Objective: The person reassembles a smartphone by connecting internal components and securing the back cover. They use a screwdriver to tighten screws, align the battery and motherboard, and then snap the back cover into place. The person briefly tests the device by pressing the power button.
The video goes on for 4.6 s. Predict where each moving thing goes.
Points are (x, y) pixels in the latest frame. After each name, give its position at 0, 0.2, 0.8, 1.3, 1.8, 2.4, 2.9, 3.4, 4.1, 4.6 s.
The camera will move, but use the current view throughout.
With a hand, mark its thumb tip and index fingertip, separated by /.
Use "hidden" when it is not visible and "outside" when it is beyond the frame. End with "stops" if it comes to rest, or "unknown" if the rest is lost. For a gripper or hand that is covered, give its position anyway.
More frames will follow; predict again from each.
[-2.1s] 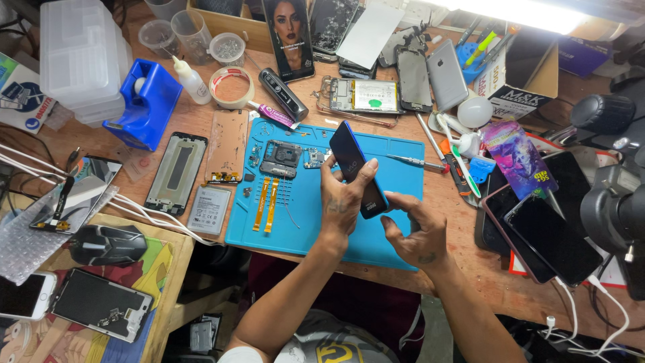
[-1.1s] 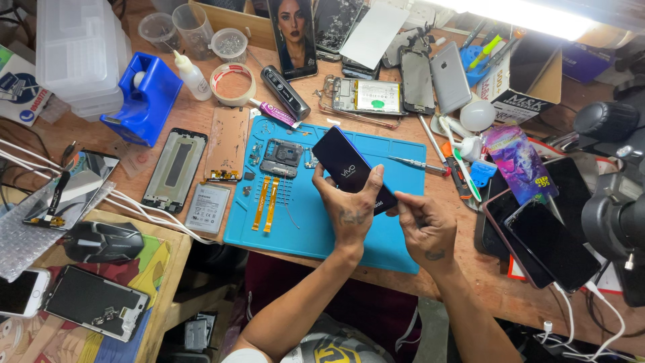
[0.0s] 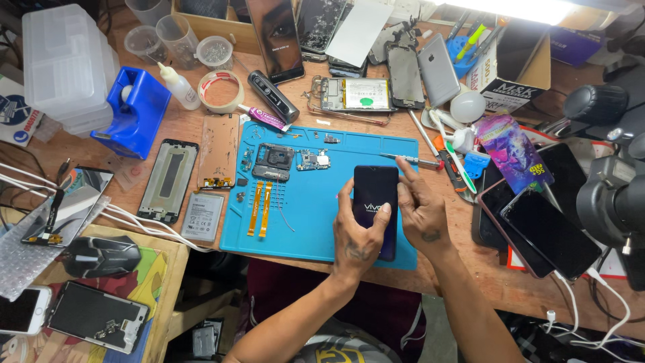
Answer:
black Vivo smartphone: (375, 212) (377, 214) (370, 206) (368, 209) (376, 220) (377, 210) (379, 186) (392, 190) (401, 181) (407, 181)
blue phone back cover with dark interior: hidden hidden hidden hidden hidden hidden hidden (384, 190) (345, 193) (345, 201)
left hand: (387, 206)/(359, 177) (393, 212)/(361, 179) (389, 227)/(358, 176) (379, 235)/(367, 181) (379, 248)/(375, 189) (384, 240)/(373, 183) (371, 207)/(360, 164) (390, 236)/(379, 172) (336, 224)/(325, 179) (337, 217)/(318, 189)
right hand: (400, 186)/(400, 160) (405, 186)/(400, 171) (407, 193)/(398, 186) (401, 202)/(389, 188) (396, 193)/(385, 186) (409, 180)/(395, 177) (381, 206)/(390, 158) (389, 208)/(378, 168) (430, 166)/(391, 158) (436, 167)/(415, 157)

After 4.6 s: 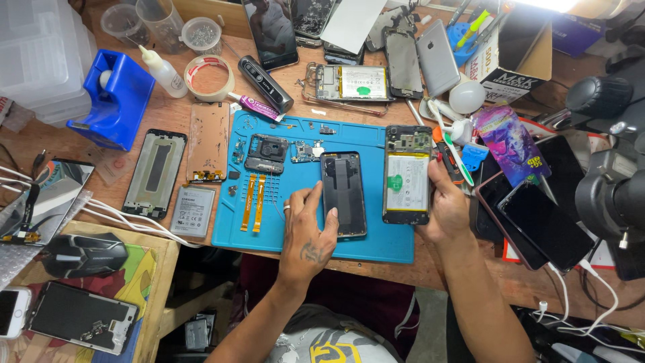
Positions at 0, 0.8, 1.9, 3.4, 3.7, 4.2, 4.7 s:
black Vivo smartphone: (407, 174) (363, 206) (348, 189) (350, 187) (382, 174) (429, 158) (386, 177)
blue phone back cover with dark interior: (344, 195) (344, 199) (344, 199) (344, 199) (344, 199) (344, 199) (351, 211)
left hand: (335, 211)/(316, 182) (359, 191)/(367, 195) (340, 176)/(352, 177) (338, 174)/(351, 178) (327, 154)/(335, 161) (338, 158)/(328, 156) (316, 180)/(316, 170)
right hand: (437, 160)/(416, 150) (393, 192)/(386, 189) (375, 202)/(376, 204) (383, 200)/(371, 195) (406, 187)/(394, 175) (461, 165)/(420, 153) (405, 214)/(389, 175)

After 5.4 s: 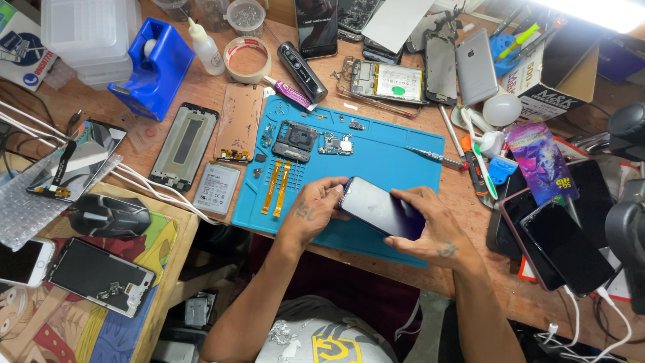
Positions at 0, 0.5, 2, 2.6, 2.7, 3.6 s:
blue phone back cover with dark interior: (379, 212) (381, 213) (383, 215) hidden hidden (393, 199)
left hand: (341, 184)/(351, 182) (345, 181)/(352, 184) (364, 190)/(371, 196) (359, 185)/(368, 181) (362, 190)/(372, 185) (382, 193)/(381, 190)
right hand: (388, 244)/(392, 192) (390, 247)/(392, 193) (389, 251)/(391, 196) (388, 242)/(392, 194) (400, 208)/(398, 192) (400, 204)/(402, 195)

